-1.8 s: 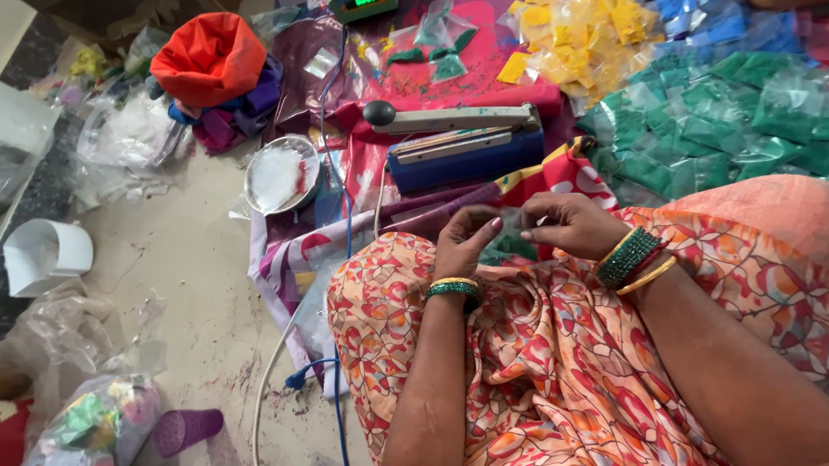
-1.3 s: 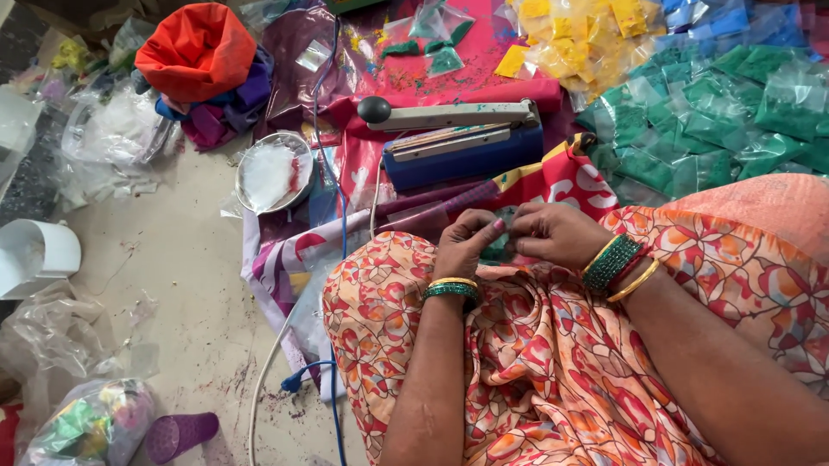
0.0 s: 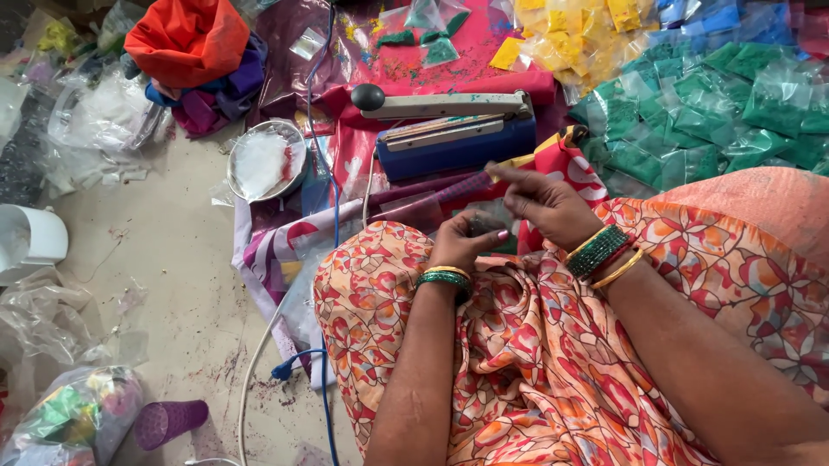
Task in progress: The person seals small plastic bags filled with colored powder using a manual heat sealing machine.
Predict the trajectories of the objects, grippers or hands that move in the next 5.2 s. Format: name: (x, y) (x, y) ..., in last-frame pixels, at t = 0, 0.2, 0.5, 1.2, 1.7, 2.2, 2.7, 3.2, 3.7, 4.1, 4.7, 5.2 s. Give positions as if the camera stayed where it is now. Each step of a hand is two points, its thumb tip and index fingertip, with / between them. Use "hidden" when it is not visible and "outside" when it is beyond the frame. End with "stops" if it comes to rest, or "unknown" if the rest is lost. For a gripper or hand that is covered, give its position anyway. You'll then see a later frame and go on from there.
small clear bag of green powder: (492, 221) (488, 220) (485, 216) (481, 224) (488, 230) (495, 218) (449, 193) (439, 151) (446, 139) (451, 136) (451, 136) (465, 141)
grey heat sealer lever with black knob: (440, 104) (440, 104) (440, 104) (440, 104) (440, 104) (440, 104) (440, 104) (440, 104) (433, 118) (437, 125) (445, 126) (434, 114)
left hand: (504, 236)/(500, 223) (491, 221)/(486, 216) (469, 199)/(477, 198) (464, 204)/(472, 204) (474, 218)/(478, 217) (477, 214)/(476, 209) (436, 187)/(427, 177) (367, 56)/(346, 53) (401, 82)/(359, 71) (399, 93)/(359, 83) (403, 96)/(362, 72) (367, 139)/(357, 144)
right hand: (507, 202)/(492, 174) (501, 226)/(500, 208) (492, 222)/(498, 206) (496, 208)/(492, 196) (510, 210)/(512, 209) (509, 196)/(504, 192) (466, 202)/(460, 198) (451, 156)/(450, 156) (454, 154)/(450, 148) (458, 163)/(457, 164) (464, 181)/(467, 165) (466, 149)/(466, 156)

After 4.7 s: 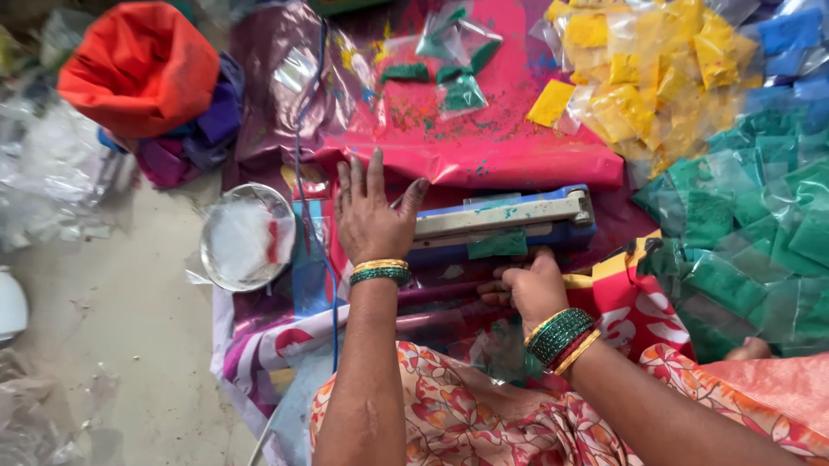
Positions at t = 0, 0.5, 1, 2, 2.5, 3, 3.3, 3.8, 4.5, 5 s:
small clear bag of green powder: (497, 238) (508, 239) (506, 245) (503, 252) (497, 314) (527, 379) (658, 309) hidden hidden hidden
grey heat sealer lever with black knob: (482, 216) (464, 220) stops
left hand: (428, 182)/(373, 147) (386, 254)/(372, 256) (476, 253)/(457, 251) (480, 233)/(476, 229) (483, 303)/(484, 301) (496, 357)/(495, 351) (495, 342)/(483, 332) (484, 317)/(473, 294) (498, 322)/(482, 295) (487, 303)/(473, 294)
right hand: (505, 275)/(508, 252) (508, 238)/(506, 241) (512, 248)/(524, 239) (512, 242)/(509, 233) (500, 281)/(496, 282) (523, 376)/(515, 349) (672, 298)/(675, 279) (575, 332)/(572, 295) (548, 322)/(540, 291) (548, 323)/(543, 295)

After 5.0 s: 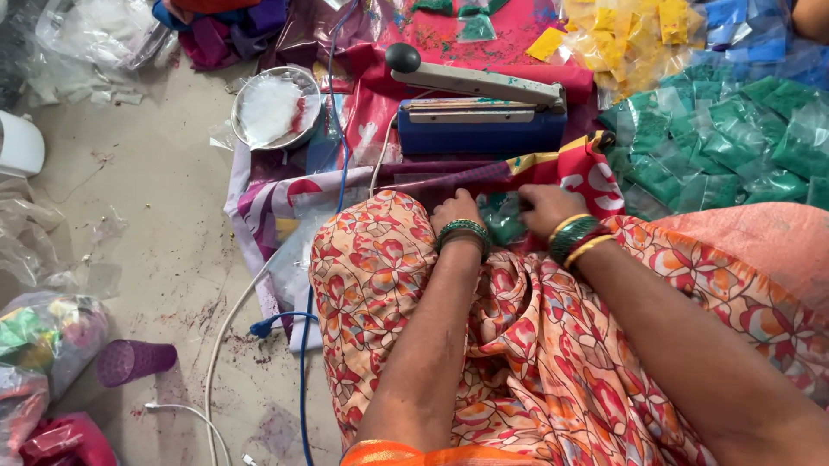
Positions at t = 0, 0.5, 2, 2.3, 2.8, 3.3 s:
small clear bag of green powder: (500, 215) (503, 212) (503, 213) (500, 218) (499, 217) (481, 189)
left hand: (473, 210)/(462, 202) (494, 188)/(497, 190) (491, 182)/(515, 200) (502, 193)/(513, 198) (505, 203)/(502, 201) (456, 178)/(458, 179)
right hand: (523, 220)/(522, 200) (534, 204)/(526, 195) (527, 211)/(516, 204) (525, 216)/(516, 214) (533, 234)/(509, 232) (524, 228)/(516, 219)

